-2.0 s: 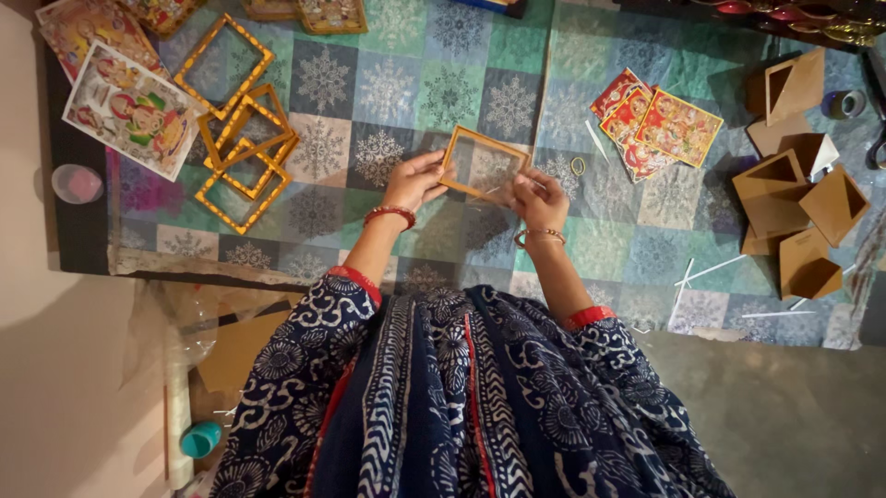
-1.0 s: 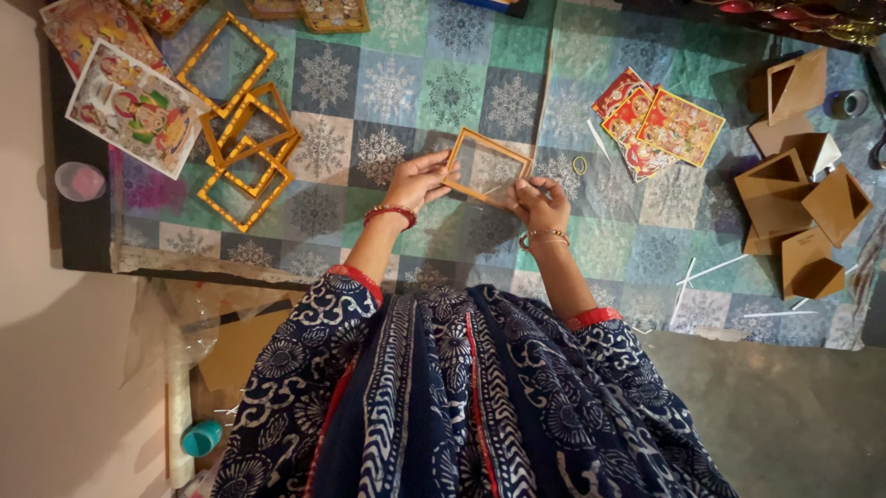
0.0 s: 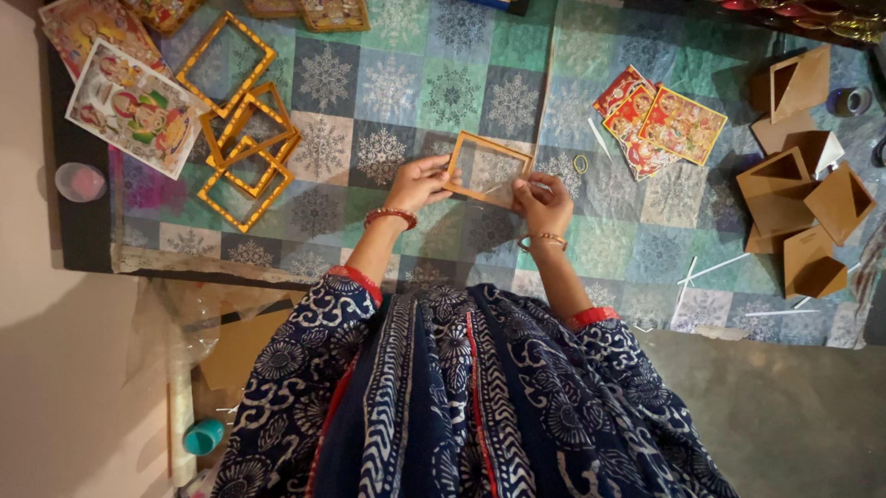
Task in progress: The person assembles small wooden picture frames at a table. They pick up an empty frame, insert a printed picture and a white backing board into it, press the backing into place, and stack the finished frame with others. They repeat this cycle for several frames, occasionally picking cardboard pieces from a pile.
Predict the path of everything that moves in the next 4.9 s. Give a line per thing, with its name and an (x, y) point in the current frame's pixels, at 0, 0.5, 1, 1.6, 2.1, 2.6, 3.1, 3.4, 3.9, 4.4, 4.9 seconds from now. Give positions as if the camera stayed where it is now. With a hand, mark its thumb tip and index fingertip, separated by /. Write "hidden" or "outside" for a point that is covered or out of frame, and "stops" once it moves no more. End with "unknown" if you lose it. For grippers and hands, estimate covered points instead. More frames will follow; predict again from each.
left hand: (446, 175)/(451, 155) (443, 178)/(450, 157) (446, 171)/(451, 159) (463, 170)/(471, 154) (448, 163)/(453, 150) (450, 168)/(455, 150) (450, 170)/(455, 155) stops
right hand: (519, 183)/(529, 179) (525, 186)/(534, 173) (518, 185)/(531, 168) (465, 192)/(503, 142) (588, 167)/(594, 151) (524, 185)/(535, 173) (523, 184)/(536, 179) (523, 185)/(537, 182) (518, 188)/(532, 179) (517, 192)/(525, 183) (517, 188)/(525, 182)

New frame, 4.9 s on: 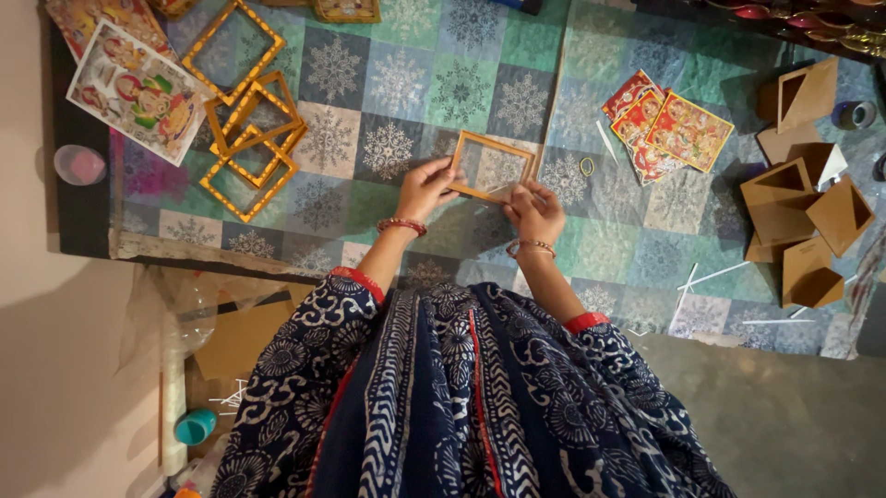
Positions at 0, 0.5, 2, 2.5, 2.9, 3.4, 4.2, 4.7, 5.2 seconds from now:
small golden picture frame: (491, 169) (484, 165) (477, 163) (478, 164) (483, 168) (471, 174) (480, 177) (480, 177) (485, 172)
printed deity picture with white back: (691, 131) (691, 131) (691, 131) (691, 131) (691, 131) (691, 131) (709, 122) (488, 182) (481, 180)
left hand: (453, 168)/(457, 156) (452, 173)/(449, 150) (478, 188)/(466, 166) (490, 196)/(466, 170) (476, 187)/(469, 164) (454, 160)/(451, 151) (457, 171)/(448, 147) (463, 169)/(460, 135) (472, 166)/(466, 131)
right hand: (519, 188)/(528, 182) (521, 186)/(526, 181) (504, 192)/(502, 185) (503, 194)/(501, 194) (510, 190)/(505, 189) (533, 189)/(537, 184) (709, 143)/(712, 147) (496, 165)/(519, 154) (488, 158)/(524, 150)

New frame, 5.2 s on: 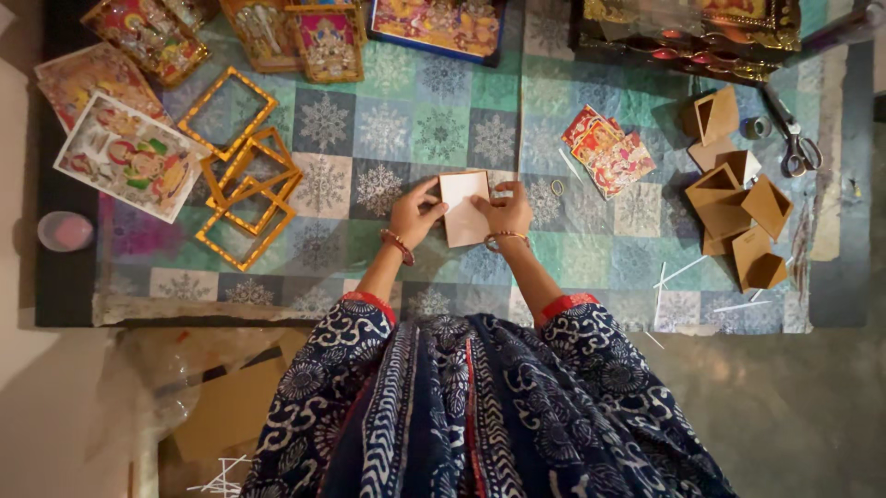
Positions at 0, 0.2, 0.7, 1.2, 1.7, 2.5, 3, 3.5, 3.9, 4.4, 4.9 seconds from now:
small golden picture frame: (464, 206) (465, 206) (464, 202) (449, 209) (426, 216) (436, 217) (454, 208) stops
printed deity picture with white back: (467, 209) (466, 208) (465, 195) (454, 208) (434, 214) (445, 214) (458, 203) (465, 217) (447, 210) (459, 177) hidden
brown backing board with stand: (767, 208) (767, 208) (767, 208) (767, 208) (767, 208) (660, 171) (492, 228) (487, 190) (475, 205) (466, 214) (462, 209)
left hand: (451, 202)/(441, 171) (457, 205)/(441, 170) (454, 203)/(440, 172) (435, 209)/(424, 174) (414, 217)/(398, 184) (423, 220)/(409, 185) (444, 209)/(427, 177) (451, 218)/(433, 174) (448, 220)/(432, 178) (442, 225)/(430, 183) (438, 226)/(431, 183)
right hand: (466, 193)/(497, 182) (468, 191)/(503, 182) (448, 229)/(454, 189) (514, 206)/(536, 174) (770, 193)/(817, 212) (671, 194)/(683, 186) (507, 233)/(505, 236) (512, 200)/(519, 201) (491, 251)/(495, 218) (478, 251)/(474, 238) (480, 243)/(469, 227)

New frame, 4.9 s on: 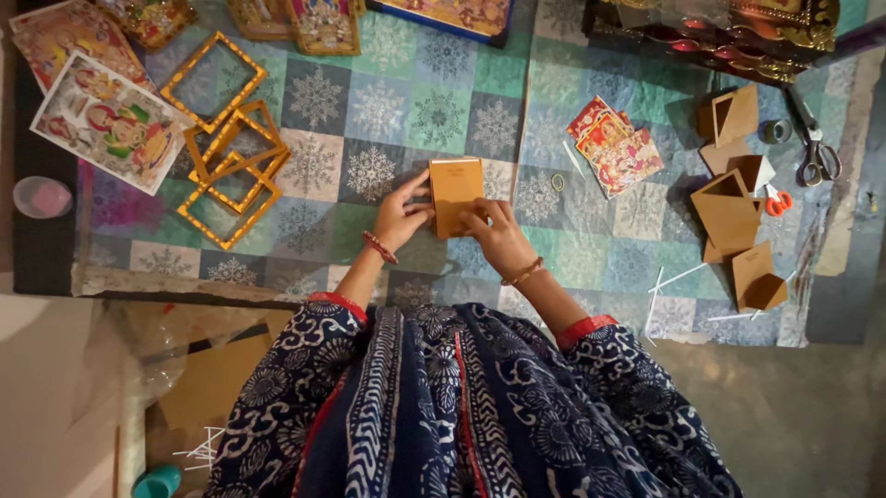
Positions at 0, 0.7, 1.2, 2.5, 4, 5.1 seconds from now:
small golden picture frame: (455, 195) (456, 196) (458, 189) (460, 184) (440, 208) (455, 162)
left hand: (433, 212)/(429, 167) (443, 213)/(428, 167) (444, 201)/(431, 167) (458, 212)/(440, 189) (426, 188)/(415, 178) (439, 160)/(431, 141)
right hand: (474, 233)/(464, 216) (469, 232)/(463, 217) (488, 218)/(487, 206) (472, 213)/(470, 205) (476, 224)/(469, 212) (483, 152)/(482, 141)

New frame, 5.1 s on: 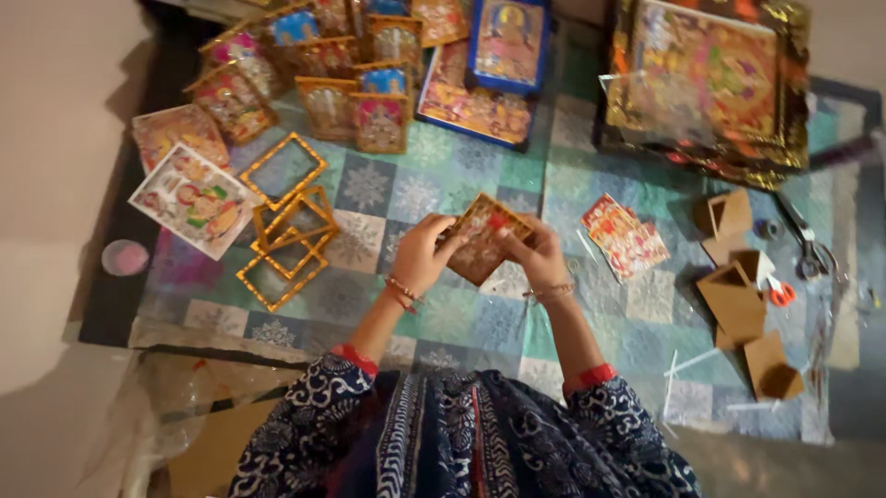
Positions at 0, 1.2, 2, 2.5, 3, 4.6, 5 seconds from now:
small golden picture frame: (483, 239) (359, 150) stops
small golden picture frame: (284, 170) (285, 170) (336, 195) (472, 258) (462, 283) (480, 290) (486, 288)
small clear plastic sheet: hidden hidden hidden hidden hidden (541, 280) (489, 284)
left hand: (465, 237)/(458, 220) (329, 173)/(308, 155) (333, 228)/(326, 214) (455, 249)/(450, 238) (443, 271)/(437, 256) (461, 286)/(455, 267) (463, 285)/(459, 268)
right hand: (504, 232)/(502, 222) (496, 276)/(493, 267) (497, 278)/(494, 268) (532, 291)/(535, 283) (607, 197)/(647, 167) (555, 287)/(551, 278) (506, 300)/(506, 292)

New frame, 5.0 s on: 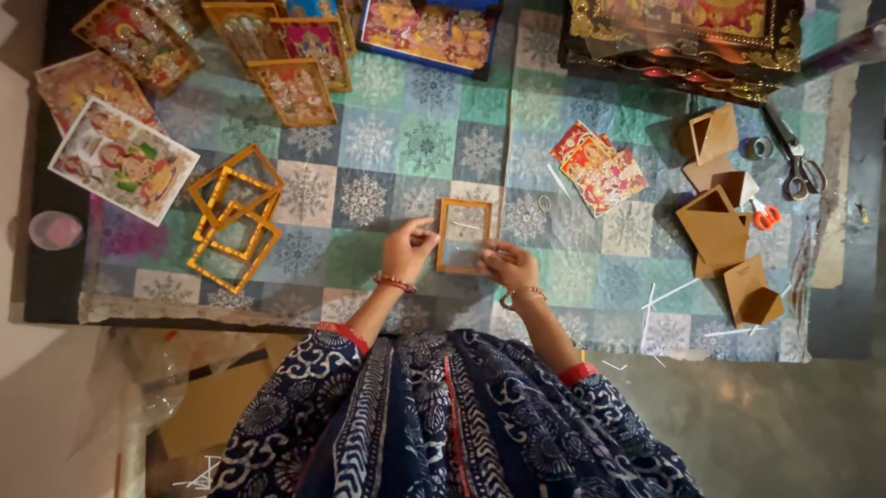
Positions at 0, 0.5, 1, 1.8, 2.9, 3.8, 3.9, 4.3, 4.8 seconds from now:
small golden picture frame: (464, 237) (466, 233) (471, 225) (473, 214) (469, 221) (473, 218) (473, 218) (470, 217) (452, 216)
small clear plastic sheet: (467, 232) (467, 238) (471, 226) (474, 213) (469, 221) (473, 218) (473, 219) (470, 217) (452, 216)
left hand: (439, 235)/(433, 218) (446, 241)/(444, 224) (451, 233)/(446, 219) (454, 210)/(446, 184) (443, 196)/(444, 186) (460, 254)/(447, 222) (459, 252)/(446, 222) (456, 245)/(446, 223) (436, 239)/(427, 223)
right hand: (484, 248)/(485, 239) (480, 251)/(486, 239) (491, 246)/(498, 231) (476, 260)/(493, 223) (494, 245)/(503, 226) (492, 246)/(494, 230) (491, 245)/(494, 231) (490, 244)/(488, 231) (510, 226)/(524, 212)

